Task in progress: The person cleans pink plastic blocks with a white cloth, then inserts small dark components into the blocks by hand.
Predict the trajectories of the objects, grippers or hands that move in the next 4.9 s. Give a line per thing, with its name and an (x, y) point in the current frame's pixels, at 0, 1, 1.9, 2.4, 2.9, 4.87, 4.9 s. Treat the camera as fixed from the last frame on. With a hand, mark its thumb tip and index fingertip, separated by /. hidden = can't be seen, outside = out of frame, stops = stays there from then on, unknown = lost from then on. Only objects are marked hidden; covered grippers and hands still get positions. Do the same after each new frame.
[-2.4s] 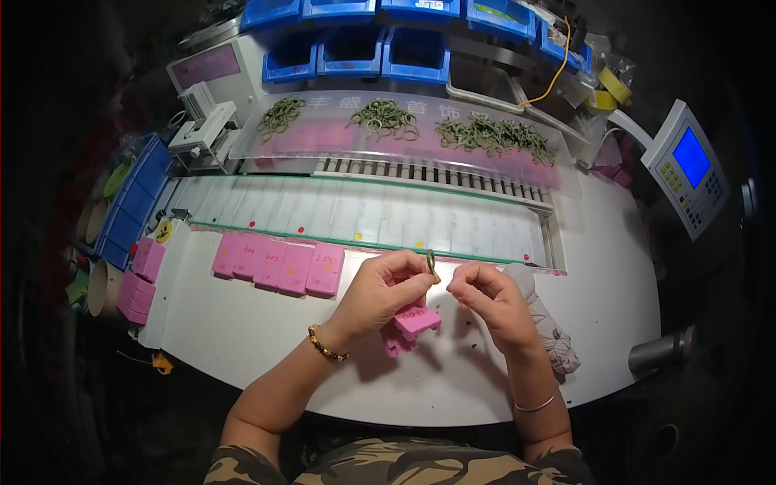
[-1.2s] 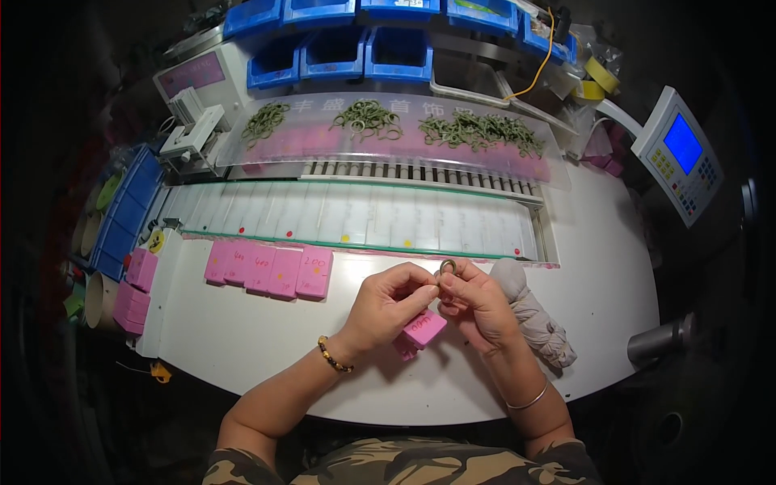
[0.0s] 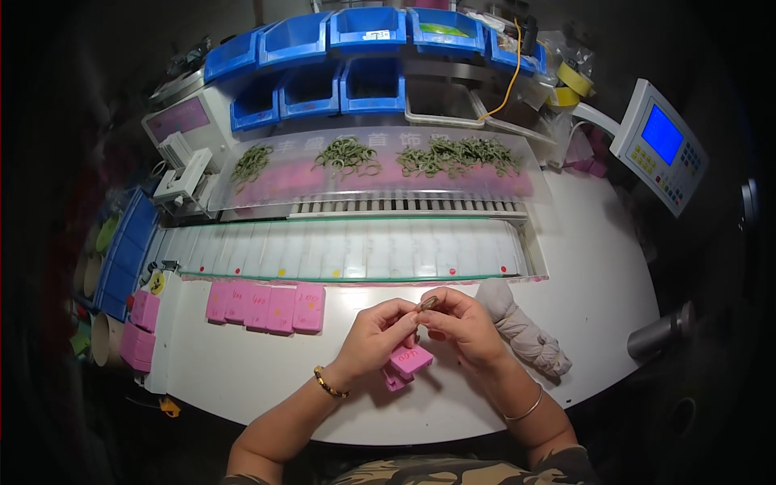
pink rubber mold block: (407, 364) (405, 366) (394, 380) (412, 411) (405, 375) (414, 291) (414, 293)
dark green wax ring: (429, 303) (427, 300) (425, 331) (443, 311) (434, 306) hidden hidden
left hand: (414, 315)/(423, 316) (414, 316)/(420, 325) (411, 327)/(409, 340) (437, 375)/(437, 382) (419, 321)/(427, 323) (391, 257)/(427, 276) (395, 260)/(431, 280)
right hand: (424, 318)/(424, 308) (430, 299)/(425, 308) (416, 329)/(425, 325) (429, 326)/(432, 325) (430, 311)/(433, 312) (421, 328)/(411, 311) (426, 326)/(416, 310)

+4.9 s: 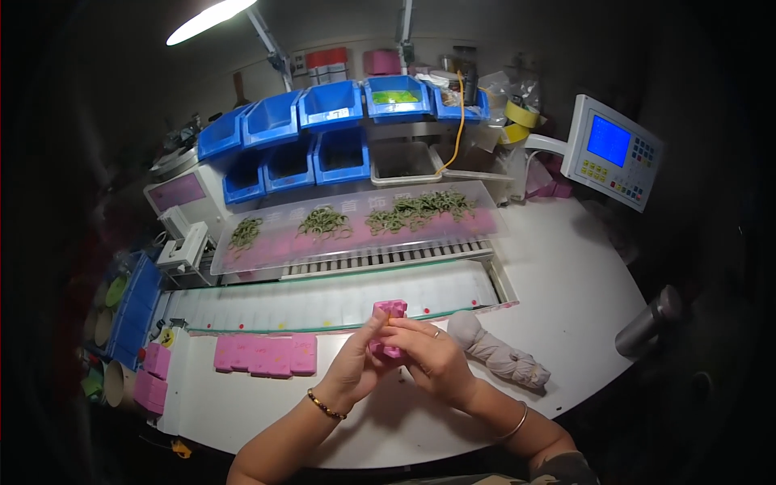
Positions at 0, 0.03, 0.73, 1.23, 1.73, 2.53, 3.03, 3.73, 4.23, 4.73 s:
pink rubber mold block: (388, 330) (389, 332) (382, 370) (361, 376) (340, 381) (295, 374) (289, 367) (290, 353) (314, 366) (314, 380)
white cloth powder pouch: (497, 352) (497, 352) (464, 340) (510, 276) (404, 324) (374, 382) (376, 363) (473, 333) (484, 352) (484, 352)
left hand: (366, 304)/(400, 317) (369, 305)/(405, 320) (368, 317)/(411, 340) (368, 332)/(406, 345) (348, 333)/(385, 340) (304, 339)/(329, 310) (282, 338)/(295, 303) (306, 320)/(335, 320) (359, 365)/(369, 339) (360, 385)/(369, 360)
right hand: (399, 360)/(385, 345) (402, 358)/(389, 344) (476, 362)/(469, 317) (514, 318)/(536, 260) (446, 342)/(410, 310) (416, 391)/(376, 373) (418, 382)/(384, 360) (491, 337)/(463, 320) (387, 365)/(390, 343) (397, 372)/(394, 348)

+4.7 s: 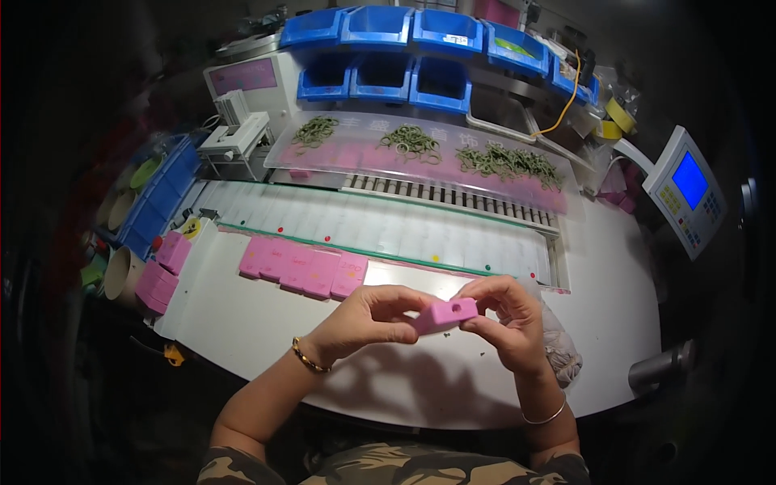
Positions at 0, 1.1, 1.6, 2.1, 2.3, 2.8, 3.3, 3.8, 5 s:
pink rubber mold block: (445, 315) (295, 195) (264, 191) (264, 191) (264, 191) (264, 191) (264, 191) (264, 191) hidden
pink rubber mold block: (349, 275) (375, 283) (452, 274) (441, 282) (441, 269) (459, 262) (401, 282) (416, 305) (430, 328)
dark green wax ring: hidden hidden hidden hidden hidden (438, 264) (438, 264) (425, 293) (457, 271)
left hand: (417, 329)/(432, 302) (320, 203)/(302, 186) (448, 283)/(460, 259) (443, 323)/(459, 256) (446, 308)/(454, 248) (445, 280)/(437, 238) (392, 230)/(405, 255) (412, 269)/(417, 270) (450, 286)/(460, 284)
right hand: (461, 324)/(468, 297) (377, 304)/(385, 246) (440, 313)/(474, 239) (432, 312)/(450, 272) (443, 293)/(448, 263) (491, 265)/(495, 233) (405, 338)/(400, 318) (433, 302)/(437, 285) (472, 284)/(481, 282)

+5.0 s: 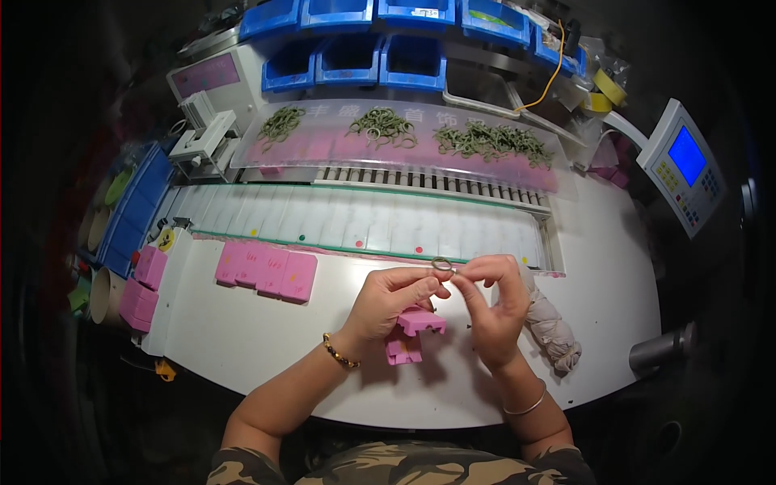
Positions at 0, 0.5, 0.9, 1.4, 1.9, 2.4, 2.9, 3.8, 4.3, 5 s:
pink rubber mold block: (412, 333) (412, 323) (408, 310) (411, 318) (418, 326) (418, 322) (413, 319) (415, 341) stops
dark green wax ring: (441, 264) (428, 276) (417, 266) (427, 270) (440, 286) (438, 286) (423, 272) (435, 286) (434, 284) (439, 290)
left hand: (434, 281)/(445, 278) (420, 291)/(426, 288) (406, 278)/(413, 267) (420, 285)/(420, 281) (429, 295)/(431, 288) (425, 292)/(426, 286) (422, 290)/(418, 285) (434, 304)/(423, 304) (433, 300)/(424, 299) (433, 309)/(426, 304)
right hand: (457, 279)/(468, 276) (435, 296)/(440, 293) (437, 322)/(440, 313) (439, 297)/(448, 269) (438, 296)/(438, 281) (440, 294)/(437, 281) (444, 286)/(451, 262) (432, 294)/(435, 289) (434, 292)/(434, 281) (432, 295)/(432, 283)

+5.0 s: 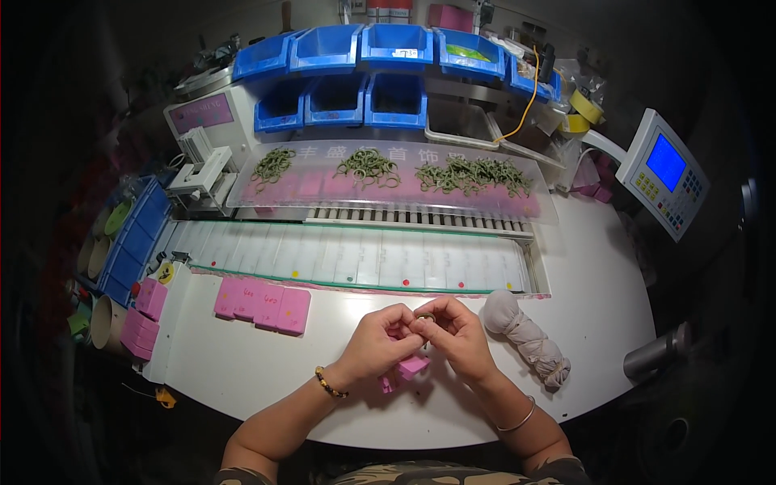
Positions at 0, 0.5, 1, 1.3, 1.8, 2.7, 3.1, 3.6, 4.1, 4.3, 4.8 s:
pink rubber mold block: (407, 369) (404, 363) (402, 364) (404, 365) (405, 364) (406, 358) (389, 344) (373, 292) (383, 320) (406, 356) (405, 358)
dark green wax ring: (426, 319) (417, 310) (422, 307) (423, 309) (424, 306) (424, 311) (436, 297) (443, 295) (437, 299) (431, 301) (424, 302)
left hand: (421, 336)/(415, 332) (420, 327)/(414, 327) (419, 324)/(418, 326) (420, 324)/(418, 328) (420, 324)/(419, 327) (418, 320)/(419, 316) (387, 290)/(396, 290) (332, 271)/(368, 267) (368, 280)/(395, 284) (412, 310)/(425, 313) (417, 316)/(420, 323)
right hand: (419, 323)/(418, 312) (438, 303)/(428, 299) (440, 302)/(419, 305) (437, 306)/(417, 305) (427, 317)/(419, 305) (430, 318)/(426, 304) (440, 308)/(437, 296) (437, 311)/(439, 301) (434, 313)/(436, 305) (435, 312)/(433, 303) (439, 306)/(428, 303)

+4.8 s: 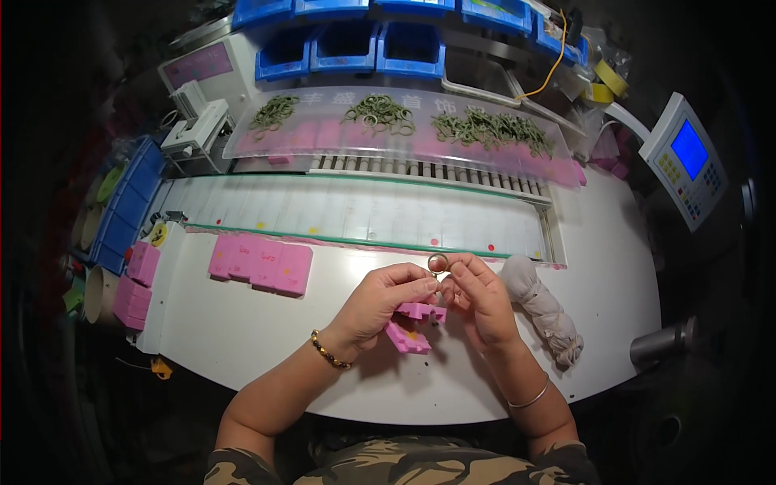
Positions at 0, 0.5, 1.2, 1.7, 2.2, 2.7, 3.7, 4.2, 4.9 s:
pink rubber mold block: (415, 325) (416, 326) (291, 279) (134, 275) (392, 309) (448, 319) (417, 282) (427, 318) (388, 300)
white cloth powder pouch: (543, 310) (543, 310) (543, 310) (543, 310) (543, 310) (543, 310) (519, 286) (462, 285) (462, 275)
dark green wax ring: (438, 263) (439, 269) (276, 215) hidden hidden hidden hidden hidden hidden
left hand: (430, 278)/(432, 286) (432, 281)/(436, 287) (272, 237)/(291, 235) (114, 273)/(112, 260) (376, 276)/(396, 268) (438, 279)/(462, 285) (398, 219)/(449, 249) (413, 235)/(451, 255) (362, 243)/(400, 237)
right hand: (454, 268)/(441, 264) (448, 272)/(436, 263) (454, 269)/(446, 263) (443, 275)/(435, 272) (443, 369)/(441, 342) (455, 355)/(456, 327) (528, 310)/(533, 262) (501, 322)/(477, 278) (502, 307)/(474, 262)

